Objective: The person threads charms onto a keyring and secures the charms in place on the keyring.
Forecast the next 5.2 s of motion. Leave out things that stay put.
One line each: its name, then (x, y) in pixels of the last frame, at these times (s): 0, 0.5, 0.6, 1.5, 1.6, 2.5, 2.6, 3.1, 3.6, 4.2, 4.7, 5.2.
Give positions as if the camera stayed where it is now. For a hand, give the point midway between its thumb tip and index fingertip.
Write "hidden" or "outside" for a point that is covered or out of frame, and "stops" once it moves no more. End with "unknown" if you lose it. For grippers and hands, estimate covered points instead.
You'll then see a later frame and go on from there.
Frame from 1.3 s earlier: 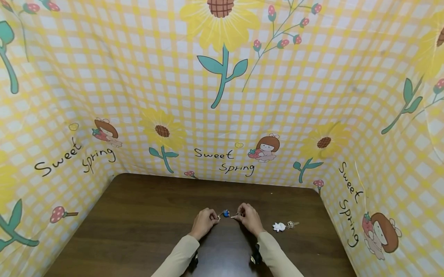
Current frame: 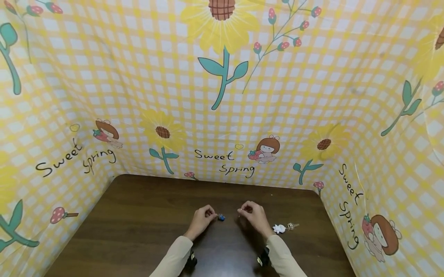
blue charm keychain: (221, 218) (219, 212) (219, 211) (228, 204) (230, 203) (230, 205) (230, 206) (229, 206) (230, 205) (232, 206) (234, 205) (230, 209)
metal key with ring: (240, 213) (244, 205) (244, 204) (243, 200) (242, 200) (237, 202) (238, 202) (239, 204) (239, 205) (238, 208) (235, 211) (236, 212)
left hand: (209, 213) (212, 205) (213, 203) (223, 189) (224, 189) (228, 192) (227, 192) (226, 191) (226, 191) (228, 196) stops
right hand: (232, 209) (236, 201) (237, 199) (233, 193) (232, 194) (229, 198) stops

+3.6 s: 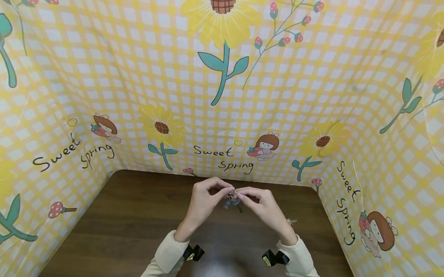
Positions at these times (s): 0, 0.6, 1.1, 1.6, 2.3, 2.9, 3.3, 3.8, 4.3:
left hand: (225, 188) (227, 193) (226, 192) (226, 193) stops

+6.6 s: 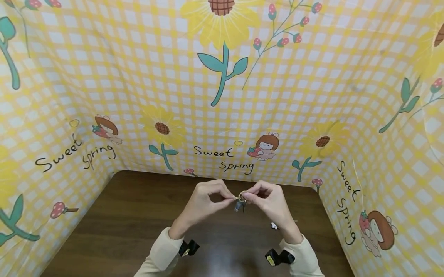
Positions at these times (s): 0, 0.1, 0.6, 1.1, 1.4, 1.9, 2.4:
blue charm keychain: (238, 205) (237, 205) (242, 207) (256, 212) (262, 218) (272, 226) (276, 242)
metal key with ring: (243, 205) (244, 206) (247, 206) (260, 206) (267, 211) (274, 221) (280, 239)
left hand: (227, 199) (228, 197) (224, 196) (211, 195) (199, 191) (190, 188) (186, 186)
right hand: (237, 194) (236, 195) (239, 195) (253, 199) (261, 202) (269, 214) (276, 231)

